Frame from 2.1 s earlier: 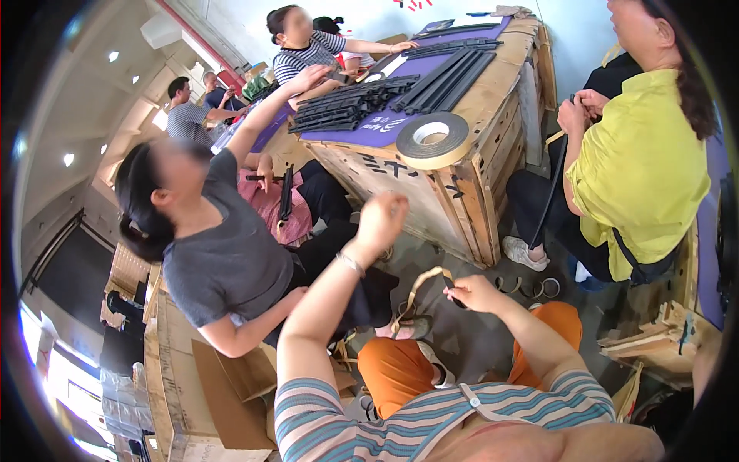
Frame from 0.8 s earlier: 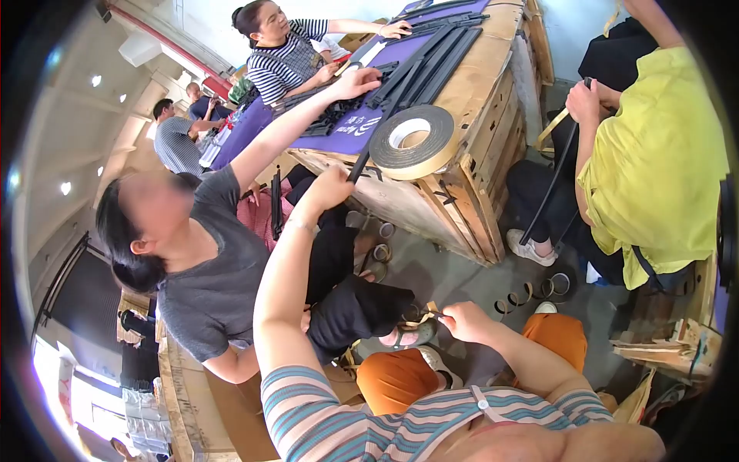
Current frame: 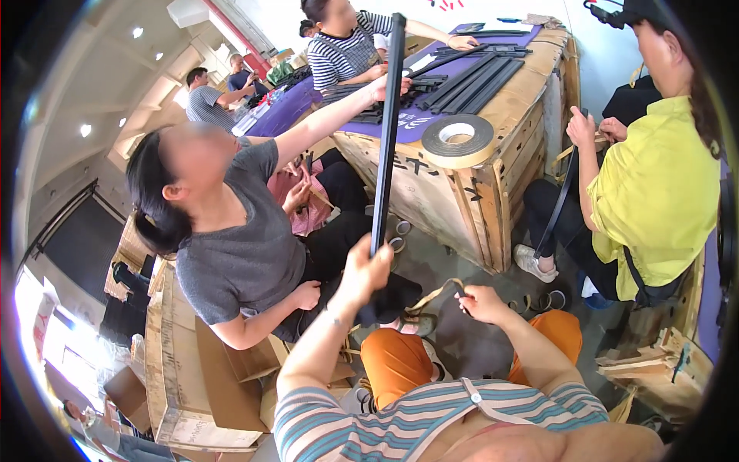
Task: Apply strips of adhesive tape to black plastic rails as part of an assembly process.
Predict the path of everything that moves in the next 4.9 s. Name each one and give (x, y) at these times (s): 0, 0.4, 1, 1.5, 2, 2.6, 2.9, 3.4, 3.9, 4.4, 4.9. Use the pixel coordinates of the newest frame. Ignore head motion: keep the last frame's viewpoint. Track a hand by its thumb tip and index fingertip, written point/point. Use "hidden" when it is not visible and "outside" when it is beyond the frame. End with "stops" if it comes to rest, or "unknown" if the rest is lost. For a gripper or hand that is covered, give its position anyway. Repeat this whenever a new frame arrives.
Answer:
black plastic rail: (385, 173) (335, 271) (366, 336) (383, 347) (385, 350) (386, 351) (387, 351) (387, 351) (388, 350) (387, 347) (377, 349)
black tape strip with yellow backing: (451, 284) (431, 292) (409, 304) (406, 321) (399, 325) (408, 318) (408, 318) (410, 318) (411, 317) (408, 316) (393, 324)
left hand: (390, 249)/(384, 254) (346, 336)/(362, 337) (361, 348)/(378, 351) (377, 354)/(392, 359) (379, 357)/(392, 365) (381, 357)/(395, 365) (381, 358)/(395, 365) (383, 358)/(396, 365) (383, 356)/(397, 364) (381, 351)/(395, 359) (376, 357)/(377, 355)
right hand: (461, 299)/(459, 299) (436, 306)/(431, 309) (420, 319)/(415, 295) (409, 315)/(412, 316) (395, 318)/(405, 319) (394, 315)/(402, 316) (393, 315)/(403, 316) (393, 314)/(403, 317) (393, 314)/(404, 317) (396, 312)/(408, 314) (400, 326)/(411, 329)

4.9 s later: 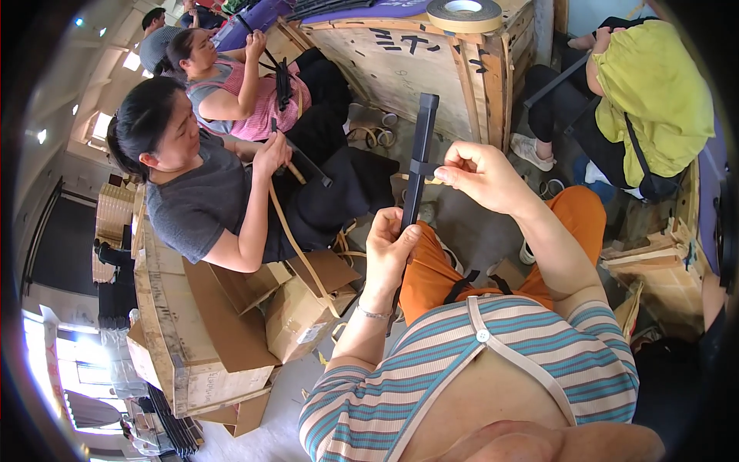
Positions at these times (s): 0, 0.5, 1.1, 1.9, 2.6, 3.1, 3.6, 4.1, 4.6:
black plastic rail: (411, 211) (404, 211) (402, 217) (406, 223) (408, 221) (407, 215) (417, 213) (403, 196) (395, 195)
black tape strip with yellow backing: (432, 172) (432, 178) (432, 179) (440, 184) (435, 182) (434, 153) (434, 158) (424, 188) (420, 185)
left hand: (412, 221)/(410, 220) (399, 223)/(410, 225) (390, 222)/(414, 225) (392, 233)/(415, 231) (406, 230)/(415, 232) (391, 227)/(422, 237) (399, 222)/(428, 233) (431, 198)/(425, 202) (427, 199)/(418, 203)
right hand: (441, 173)/(453, 177) (441, 181)/(463, 183) (439, 184)/(462, 188) (428, 191)/(433, 183) (422, 185)/(416, 181) (421, 171)/(418, 135) (430, 174)/(421, 133) (437, 199)/(414, 165) (434, 192)/(440, 193)

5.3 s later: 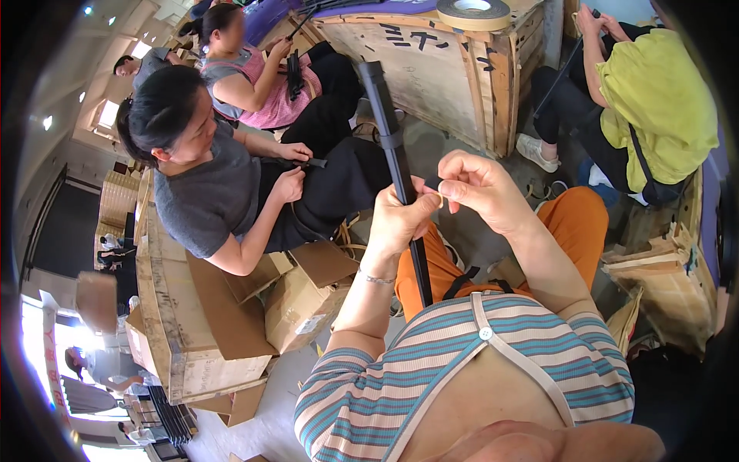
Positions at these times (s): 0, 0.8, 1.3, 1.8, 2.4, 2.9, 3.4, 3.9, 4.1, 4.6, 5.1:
black plastic rail: (403, 184) (414, 201) (423, 194) (426, 193) (424, 192) (419, 187) (412, 190) (428, 188) (424, 192) (429, 197) (437, 177)
black tape strip with yellow backing: (434, 194) (436, 193) (439, 183) (442, 185) (442, 187) (435, 180) (430, 178) (452, 184) (454, 185) (458, 185) (466, 172)
left hand: (436, 196)/(429, 193) (410, 215)/(431, 216) (418, 206)/(436, 211) (419, 206)/(437, 211) (419, 208)/(436, 213) (414, 200)/(431, 207) (425, 205)/(419, 203) (435, 201)/(421, 196) (438, 201)/(422, 194) (440, 202)/(425, 194) (440, 189)/(436, 182)
right hand: (443, 183)/(439, 188) (439, 186)/(445, 189) (432, 185)/(445, 187) (430, 187)/(444, 188) (428, 189)/(444, 190) (422, 183)/(441, 187) (422, 182)/(432, 182) (457, 183)/(464, 185) (460, 183)/(465, 184) (465, 186)/(472, 188) (475, 175)/(485, 180)

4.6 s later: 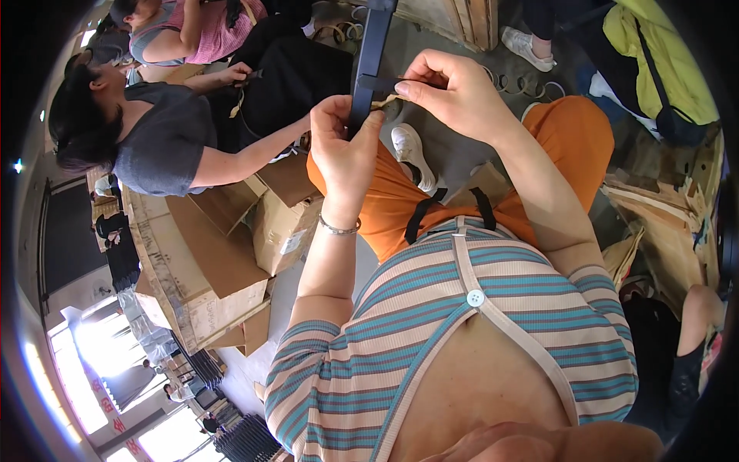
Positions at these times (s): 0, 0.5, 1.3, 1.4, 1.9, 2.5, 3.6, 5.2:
black plastic rail: (360, 106) (368, 80) (333, 72) (334, 73) (328, 72) (311, 75) (337, 67) (269, 111)
black tape strip with yellow backing: (390, 89) (398, 72) (365, 61) (365, 62) (373, 63) (367, 79) (397, 69) (435, 117)
left hand: (377, 110)/(354, 103) (373, 95)/(369, 86) (333, 83)/(334, 78) (327, 83)/(342, 81) (312, 82)/(343, 89) (296, 93)/(335, 102) (325, 80)/(360, 98) (256, 109)/(289, 116)
right hand: (399, 89)/(412, 90) (411, 74)/(429, 80) (380, 62)/(399, 70) (377, 61)/(398, 69) (392, 67)/(410, 73) (390, 81)/(419, 82) (419, 68)/(436, 72) (443, 87)/(455, 94)

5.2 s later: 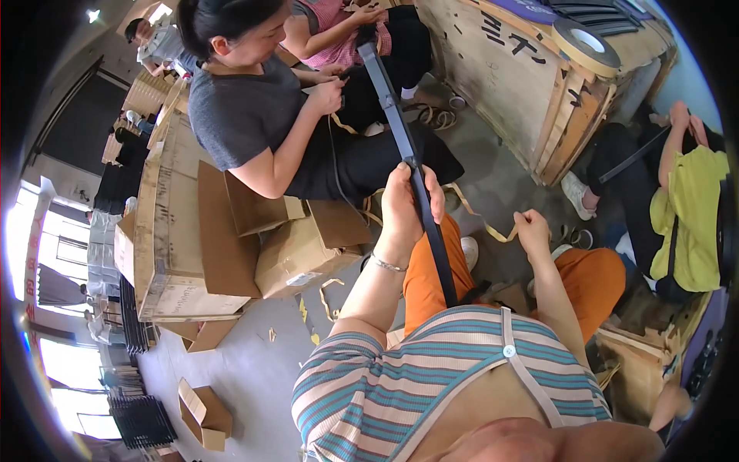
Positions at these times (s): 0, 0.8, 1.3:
black plastic rail: (413, 171) (489, 211) (504, 157)
black tape strip with yellow backing: (499, 234) (506, 216) (508, 202)
left hand: (402, 161)/(428, 187) (483, 243)/(486, 262) (508, 229)/(500, 222)
right hand: (517, 212)/(521, 222) (516, 207)/(512, 208) (506, 222)/(504, 194)

